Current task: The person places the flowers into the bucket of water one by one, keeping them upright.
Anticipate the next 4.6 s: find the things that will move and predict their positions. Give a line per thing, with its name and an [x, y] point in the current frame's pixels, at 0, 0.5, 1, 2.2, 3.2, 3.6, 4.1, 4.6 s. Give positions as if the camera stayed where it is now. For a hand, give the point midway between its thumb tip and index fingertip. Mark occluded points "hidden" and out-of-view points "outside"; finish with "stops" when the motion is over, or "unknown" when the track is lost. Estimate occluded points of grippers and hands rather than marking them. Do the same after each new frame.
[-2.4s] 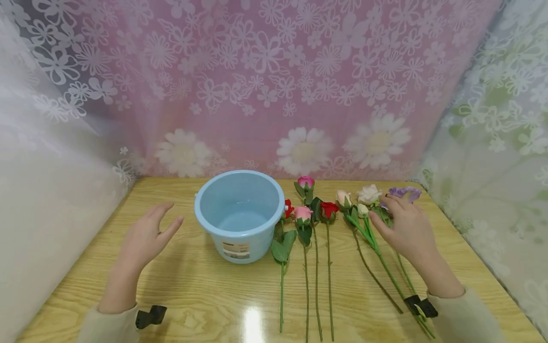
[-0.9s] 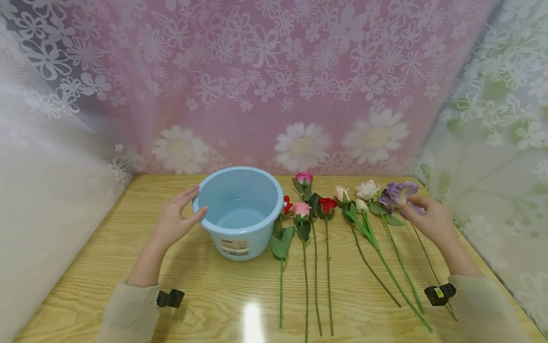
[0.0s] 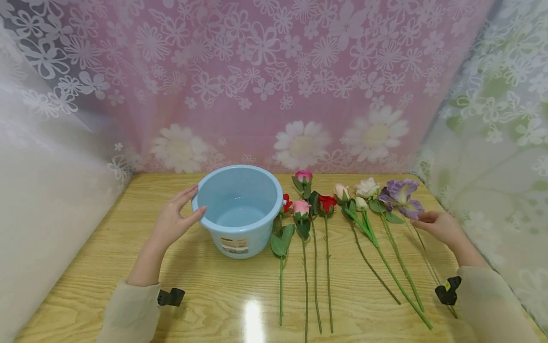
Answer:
purple iris: [405, 204] [405, 204] [407, 205] [418, 176] [400, 144] [392, 130] [386, 106] [375, 84]
right hand: [418, 218] [417, 228] [419, 231] [427, 209] [396, 186] [382, 176] [370, 152] [351, 131]

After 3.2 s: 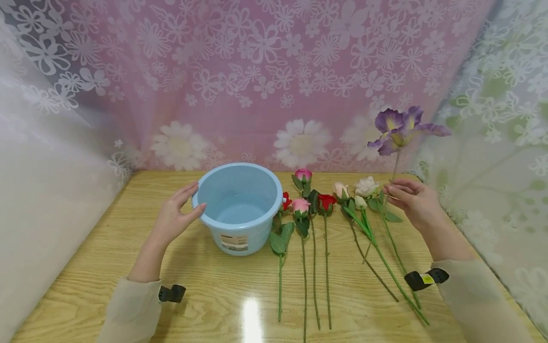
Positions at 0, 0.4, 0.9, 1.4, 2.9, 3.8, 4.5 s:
purple iris: [400, 142] [390, 129] [385, 105] [375, 83] [265, 117] [251, 142] [245, 148]
right hand: [395, 185] [382, 175] [370, 151] [351, 130] [264, 165] [255, 176] [262, 179]

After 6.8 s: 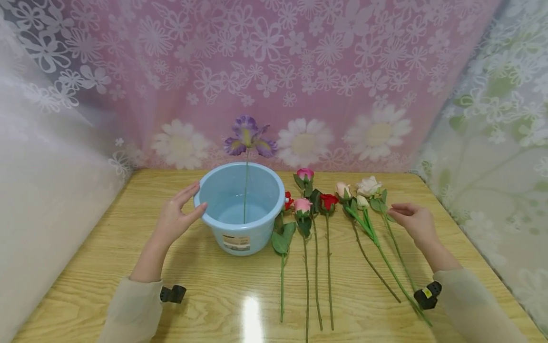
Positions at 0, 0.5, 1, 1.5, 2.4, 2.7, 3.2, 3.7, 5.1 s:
white rose: [384, 212] [384, 212] [384, 212] [383, 213] [390, 204] [394, 194] [398, 176] [378, 164] [335, 121]
right hand: [395, 207] [396, 217] [394, 223] [393, 227] [399, 218] [399, 211] [402, 197] [381, 188] [330, 148]

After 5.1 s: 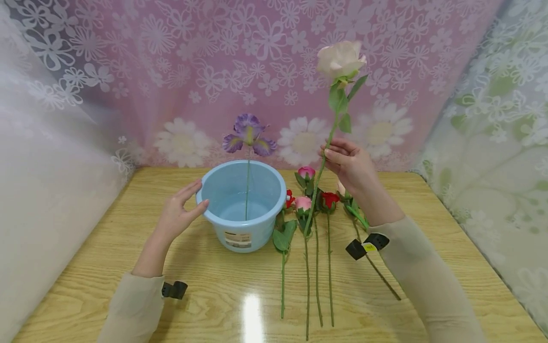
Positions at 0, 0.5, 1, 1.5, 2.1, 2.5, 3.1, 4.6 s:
white rose: [337, 119] [327, 107] [322, 107] [311, 118] [292, 134] [280, 146] [269, 156] [257, 160]
right hand: [331, 146] [318, 132] [310, 131] [299, 140] [285, 159] [276, 169] [269, 180] [287, 182]

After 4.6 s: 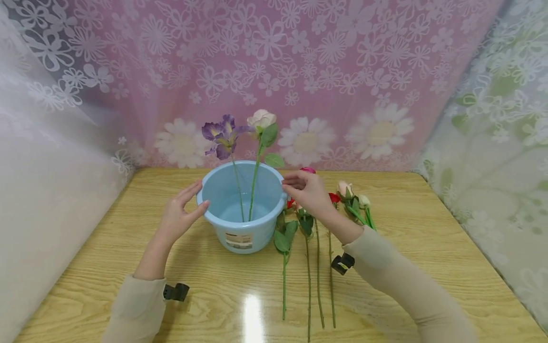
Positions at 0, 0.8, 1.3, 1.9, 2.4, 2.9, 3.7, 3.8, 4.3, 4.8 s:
white tulip: [371, 224] [371, 224] [371, 224] [371, 224] [371, 224] [371, 224] [378, 239] stops
right hand: [288, 183] [315, 190] [332, 197] [359, 207] [380, 217] [385, 230] [387, 245] stops

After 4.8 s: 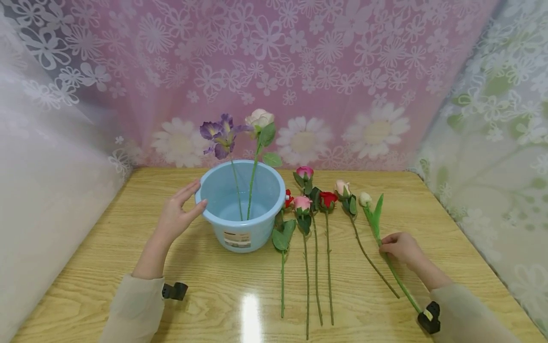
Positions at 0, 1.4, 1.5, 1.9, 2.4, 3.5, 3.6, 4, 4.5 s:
white tulip: [378, 234] [370, 188] [368, 186] [360, 174] [345, 154] [316, 120] [311, 119] [293, 122] [274, 147]
right hand: [386, 246] [370, 200] [366, 199] [353, 189] [338, 170] [311, 139] [306, 139] [289, 140] [273, 162]

